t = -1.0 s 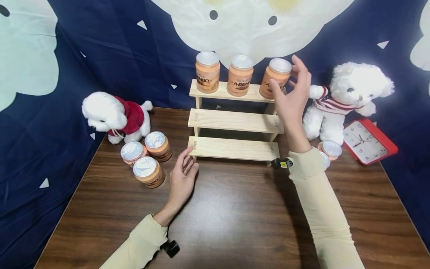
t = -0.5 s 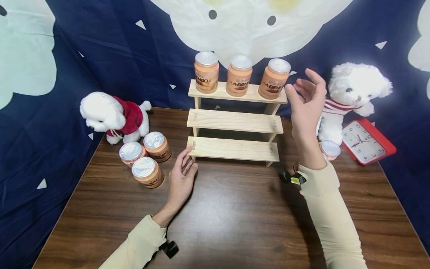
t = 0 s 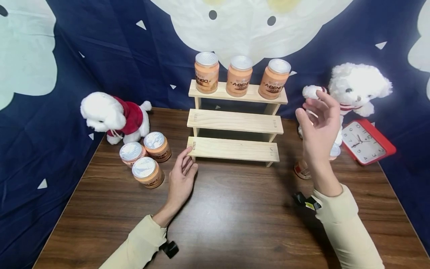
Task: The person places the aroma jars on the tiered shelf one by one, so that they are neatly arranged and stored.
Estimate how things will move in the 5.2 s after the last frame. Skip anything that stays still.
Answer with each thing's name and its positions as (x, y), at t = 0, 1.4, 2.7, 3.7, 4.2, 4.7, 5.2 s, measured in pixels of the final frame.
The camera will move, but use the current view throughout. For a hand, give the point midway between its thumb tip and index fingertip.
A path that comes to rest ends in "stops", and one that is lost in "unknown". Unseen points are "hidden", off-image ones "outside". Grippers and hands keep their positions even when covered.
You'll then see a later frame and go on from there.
orange aroma jar with silver lid: (303, 169) (303, 169) (300, 164) (303, 158) (291, 151) (270, 142) (252, 137)
right hand: (303, 101) (320, 157) (300, 163) (304, 155) (292, 146) (268, 138) (249, 134)

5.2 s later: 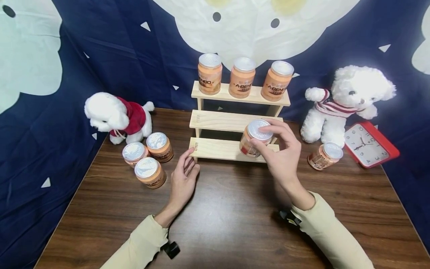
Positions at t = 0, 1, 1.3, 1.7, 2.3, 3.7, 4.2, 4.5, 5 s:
orange aroma jar with silver lid: (255, 138) (230, 121) (224, 117) (221, 117) (214, 111) stops
right hand: (251, 135) (224, 113) (217, 111) (213, 108) (205, 105) (221, 100) (244, 106) (256, 116) (275, 128)

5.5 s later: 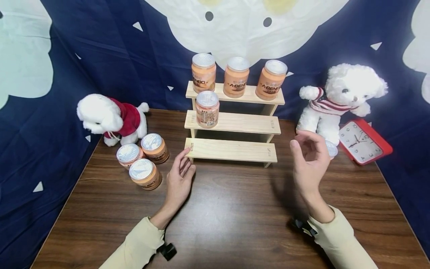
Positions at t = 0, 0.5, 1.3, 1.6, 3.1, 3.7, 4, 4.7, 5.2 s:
orange aroma jar with silver lid: (327, 152) (327, 152) (327, 152) (320, 154) (314, 150) (299, 143) (285, 138) (263, 125) (256, 119)
right hand: (292, 135) (310, 143) (322, 143) (319, 145) (314, 143) (299, 137) (284, 132) (257, 118) (250, 109)

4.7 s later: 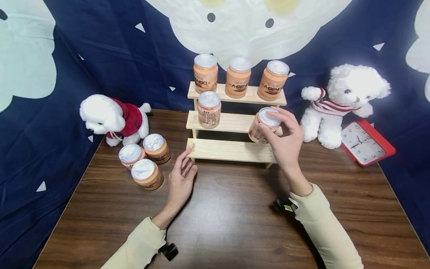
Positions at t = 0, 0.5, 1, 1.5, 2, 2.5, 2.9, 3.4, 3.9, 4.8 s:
orange aroma jar with silver lid: (265, 126) (258, 120) (255, 114) stops
right hand: (259, 119) (252, 110) (249, 105) (247, 103) (253, 105) (273, 118) (286, 135) (289, 147) (278, 153) (270, 157)

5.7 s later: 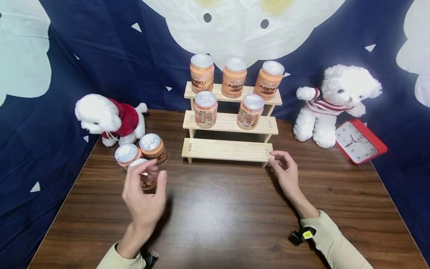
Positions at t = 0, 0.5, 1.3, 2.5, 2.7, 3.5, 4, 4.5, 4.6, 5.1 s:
short orange aroma jar with foil lid: (144, 174) (144, 174) (157, 173) (191, 161) (198, 157) (233, 148) (239, 147) (238, 148) (238, 149) (245, 146)
left hand: (152, 167) (132, 161) (150, 168) (187, 157) (196, 152) (232, 145) (239, 145) (234, 147) (231, 147) (236, 147)

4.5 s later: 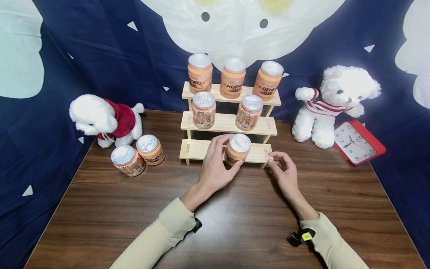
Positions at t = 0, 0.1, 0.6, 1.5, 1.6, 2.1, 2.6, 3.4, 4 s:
short orange aroma jar with foil lid: (237, 149) (237, 150) (244, 147) (256, 143) stops
left hand: (233, 149) (229, 148) (235, 148) (249, 153) (249, 152) (246, 152) (239, 152) (201, 142) (165, 127)

